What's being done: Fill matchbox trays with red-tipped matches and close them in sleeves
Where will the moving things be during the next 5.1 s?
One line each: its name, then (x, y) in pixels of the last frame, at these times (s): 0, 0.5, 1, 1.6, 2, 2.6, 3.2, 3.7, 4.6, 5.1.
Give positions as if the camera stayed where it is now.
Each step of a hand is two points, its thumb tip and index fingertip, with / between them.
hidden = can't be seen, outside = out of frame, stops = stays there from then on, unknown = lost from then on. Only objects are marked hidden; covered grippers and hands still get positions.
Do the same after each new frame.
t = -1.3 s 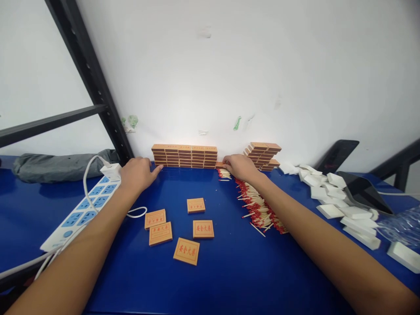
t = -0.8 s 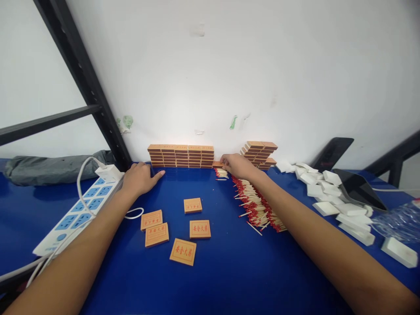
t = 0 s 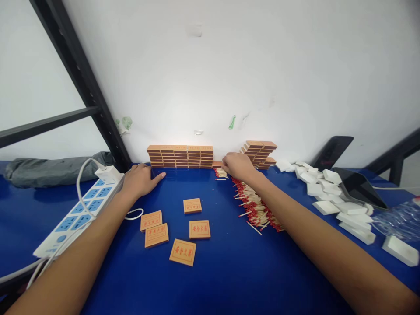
left hand: (164, 173)/(151, 173) (165, 173)/(151, 173) (165, 174)/(152, 174) (165, 169)/(155, 166) (166, 170)/(160, 165) (169, 170)/(163, 168) (168, 169)/(161, 166) (167, 166)/(159, 157) (181, 174)/(174, 171) (196, 204)/(191, 198)
right hand: (225, 165)/(227, 167) (225, 170)/(220, 172) (226, 170)/(219, 173) (234, 162)/(231, 164) (234, 164)/(232, 167) unknown

